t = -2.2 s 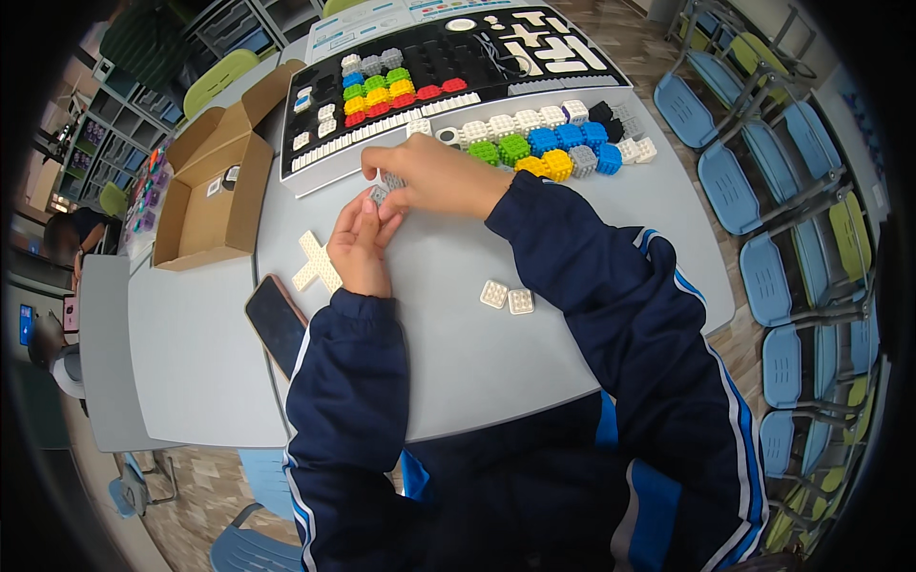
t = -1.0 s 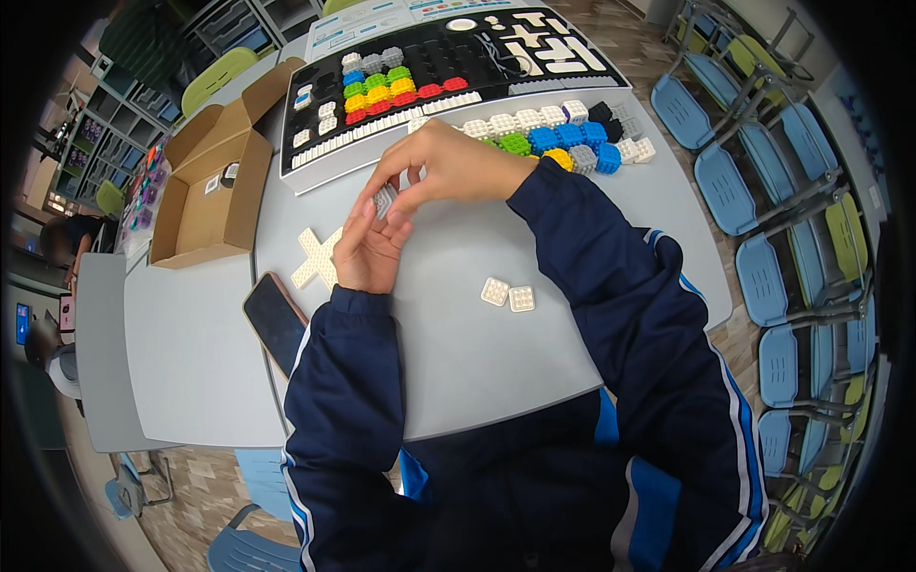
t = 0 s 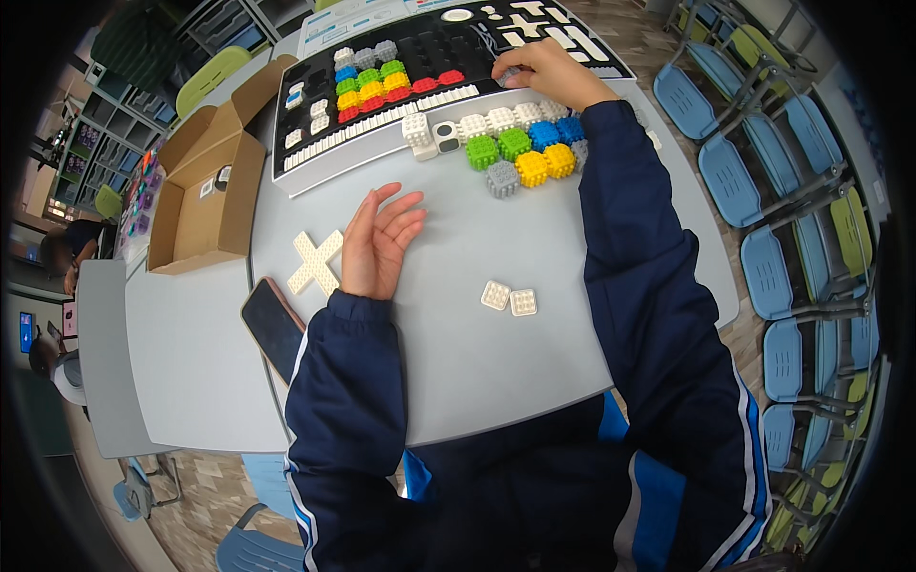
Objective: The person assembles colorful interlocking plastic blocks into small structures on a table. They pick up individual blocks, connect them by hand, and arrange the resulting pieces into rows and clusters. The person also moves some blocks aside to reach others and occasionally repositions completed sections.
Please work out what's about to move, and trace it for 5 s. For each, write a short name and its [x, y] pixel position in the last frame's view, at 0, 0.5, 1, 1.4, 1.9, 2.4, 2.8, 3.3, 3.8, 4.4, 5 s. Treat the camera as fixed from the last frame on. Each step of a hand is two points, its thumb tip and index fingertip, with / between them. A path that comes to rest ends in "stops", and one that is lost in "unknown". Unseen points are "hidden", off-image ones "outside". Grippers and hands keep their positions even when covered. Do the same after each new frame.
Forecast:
white square connector plate: [495, 296] [495, 296] [495, 296] [495, 296] [475, 296] [480, 190] [482, 101] [480, 83] [481, 89] hidden hidden
white square connector plate: [524, 302] [524, 302] [524, 302] [524, 302] [513, 230] [499, 157] [486, 103] [484, 84] [486, 88] hidden hidden
left hand: [367, 195]/[397, 186] [376, 196]/[402, 189] [382, 196]/[407, 190] [384, 201]/[405, 191] [395, 201]/[411, 190] stops
right hand: [505, 83]/[496, 76] [491, 84]/[490, 76] [520, 64]/[501, 55] [524, 315]/[484, 283] [495, 296]/[479, 280] [483, 307]/[481, 297] [484, 123]/[467, 107] [481, 92]/[476, 79] [487, 105]/[479, 76] [431, 187]/[426, 178] [425, 411]/[404, 405]

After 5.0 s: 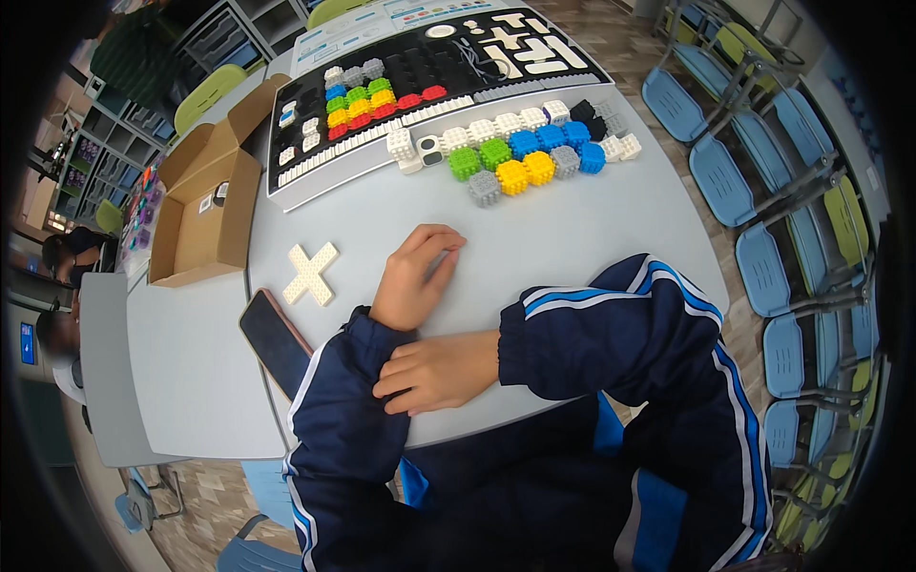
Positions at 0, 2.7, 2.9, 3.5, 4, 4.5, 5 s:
right hand: [416, 415]/[396, 409] [415, 418]/[402, 410] [414, 418]/[405, 408] [424, 386]/[403, 390] [588, 157]/[591, 127] [556, 189]/[570, 126] [555, 187]/[567, 129]

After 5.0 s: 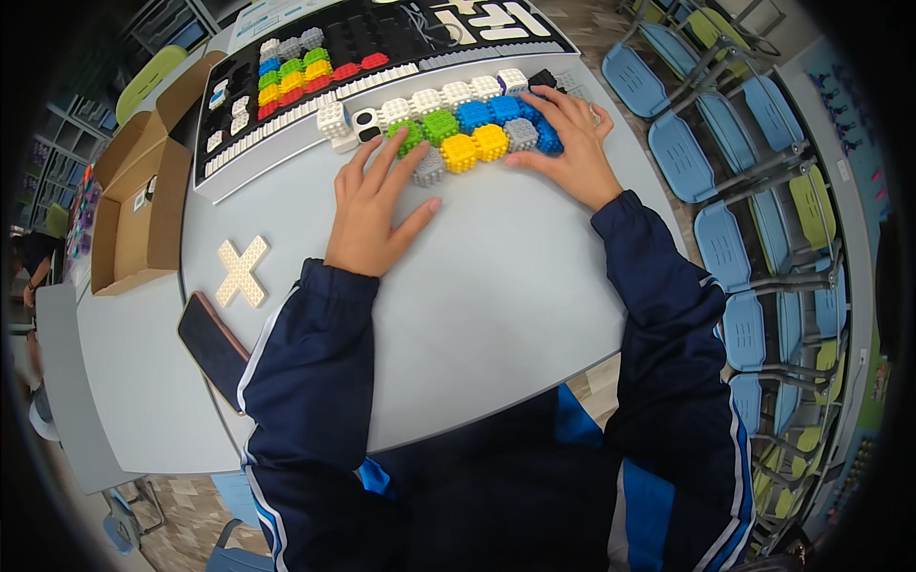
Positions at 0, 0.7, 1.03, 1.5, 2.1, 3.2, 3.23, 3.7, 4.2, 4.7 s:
blue studded block: [530, 109] [530, 109] [530, 109] [537, 108] [542, 122] [399, 272] [399, 272] [420, 266] [424, 258] [424, 250]
blue studded block: [548, 137] [548, 137] [548, 137] [554, 135] [552, 143] [410, 304] [408, 302] [389, 295] [375, 292] [373, 289]
left hand: [428, 203]/[424, 147] [422, 198]/[409, 139] [427, 204]/[430, 156] [426, 202]/[422, 152] [421, 199]/[417, 151] [451, 338]/[379, 240] [450, 336]/[379, 241] [407, 306]/[384, 254] [397, 308]/[379, 252] [388, 309]/[383, 254]
right hand: [508, 163]/[525, 100] [509, 158]/[521, 100] [530, 167]/[536, 100] [555, 162]/[531, 101] [547, 169]/[532, 118] [429, 319]/[390, 267] [428, 318]/[391, 264] [432, 308]/[418, 242] [441, 280]/[417, 244] [443, 259]/[422, 215]

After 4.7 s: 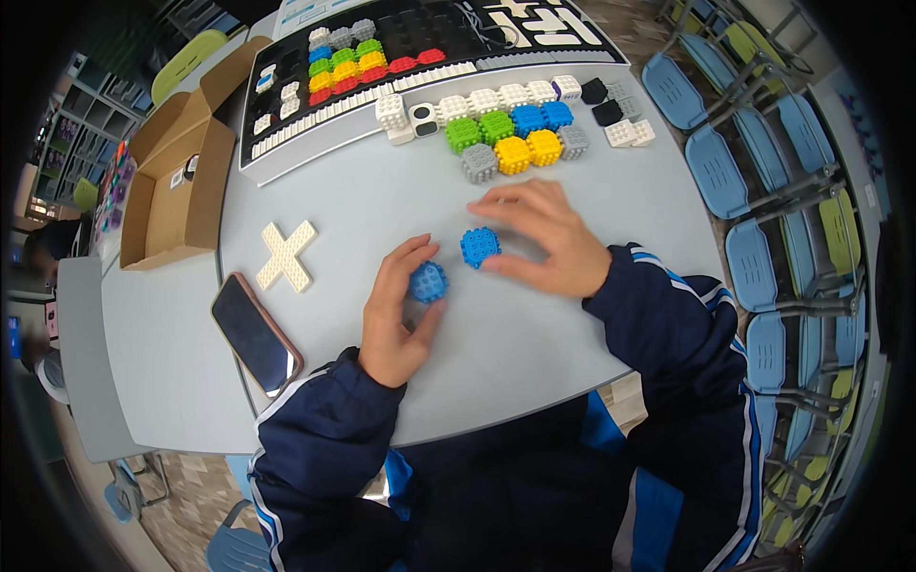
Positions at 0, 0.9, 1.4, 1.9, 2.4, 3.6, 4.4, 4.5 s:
blue studded block: [426, 282] [421, 273] [419, 274] [422, 273] [420, 272] [397, 250] stops
blue studded block: [527, 120] [527, 120] [546, 111] [548, 124] [554, 116] [445, 353] [439, 346] [436, 343]
blue studded block: [555, 116] [572, 115] [566, 105] hidden hidden [437, 315] [489, 331] [489, 331]
left hand: [434, 303]/[436, 248] [432, 296]/[420, 235] [431, 295]/[420, 237] [433, 294]/[426, 240] [430, 292]/[424, 240] [407, 269]/[394, 221] [461, 353]/[456, 266] [457, 350]/[454, 263]
right hand: [495, 258]/[478, 212] [560, 134]/[549, 121] [531, 115]/[569, 72] [535, 111]/[572, 57] [544, 117]/[571, 61] [470, 366]/[432, 328] [512, 316]/[495, 281] [513, 295]/[500, 257]

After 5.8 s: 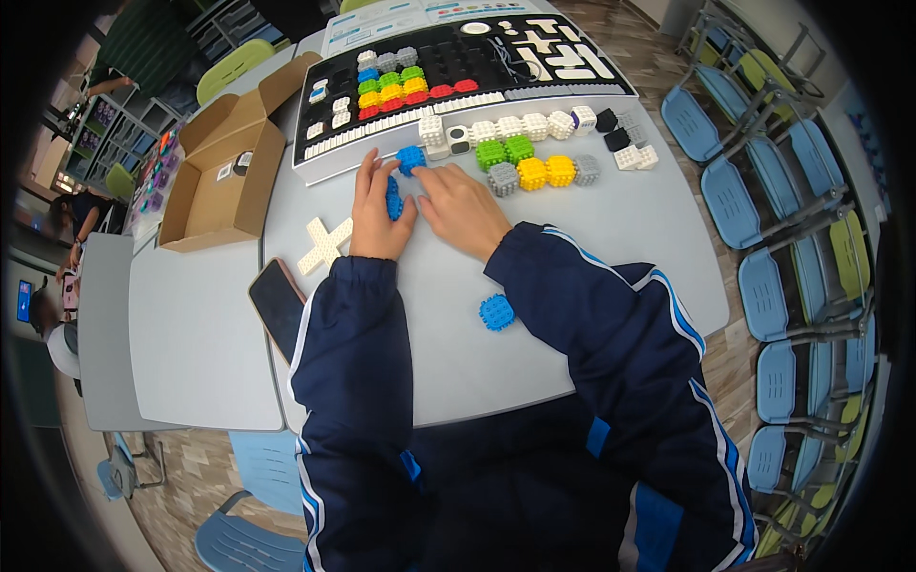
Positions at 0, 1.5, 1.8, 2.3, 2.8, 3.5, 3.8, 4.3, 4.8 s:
blue studded block: [391, 187] [374, 174] stops
blue studded block: [394, 206] [372, 198] stops
blue studded block: [497, 312] [498, 286] stops
left hand: [408, 200]/[401, 162] [480, 309]/[481, 278] [479, 310]/[480, 279] [487, 319]/[479, 254] [487, 319]/[485, 256] unknown
right hand: [427, 200]/[423, 178] [512, 308]/[499, 267] [511, 308]/[498, 270] [625, 499]/[634, 475] [673, 527]/[682, 554] [502, 98]/[514, 90] [505, 103]/[513, 83] [503, 93]/[507, 79] [501, 96]/[512, 88]

